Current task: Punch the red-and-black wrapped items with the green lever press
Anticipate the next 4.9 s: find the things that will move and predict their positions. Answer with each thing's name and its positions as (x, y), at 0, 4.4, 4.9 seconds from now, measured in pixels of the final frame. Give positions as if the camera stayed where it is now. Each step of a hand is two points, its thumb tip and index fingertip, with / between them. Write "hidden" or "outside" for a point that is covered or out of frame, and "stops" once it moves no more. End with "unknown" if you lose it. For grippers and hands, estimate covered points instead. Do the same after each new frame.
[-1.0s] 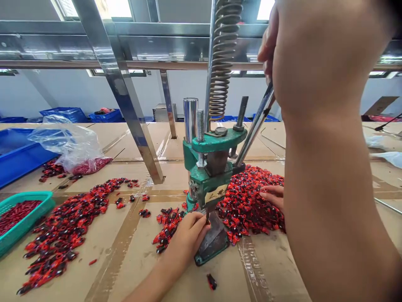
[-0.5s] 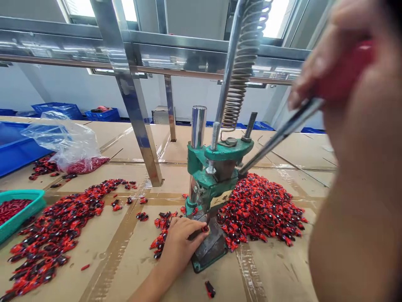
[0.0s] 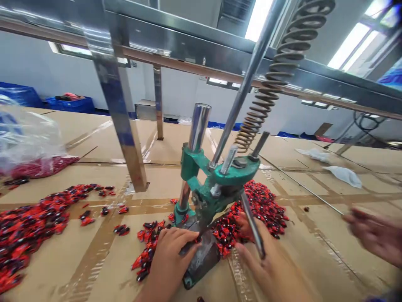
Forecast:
steel press lever with red grip: (253, 226) hidden (233, 129)
left hand: (199, 244)/(198, 238) (136, 234)/(135, 226) (115, 186)/(110, 188)

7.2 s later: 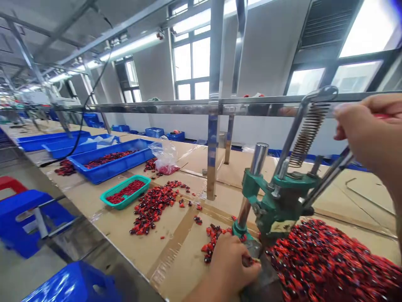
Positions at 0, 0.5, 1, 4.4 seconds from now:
left hand: (259, 269)/(248, 261) (186, 183)/(184, 182) (204, 196)/(202, 194) (216, 214)/(215, 213)

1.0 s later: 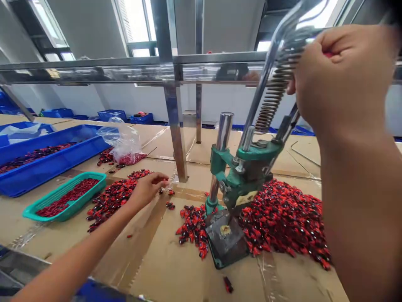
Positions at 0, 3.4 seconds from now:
left hand: (172, 185)/(170, 183) (185, 202)/(186, 200)

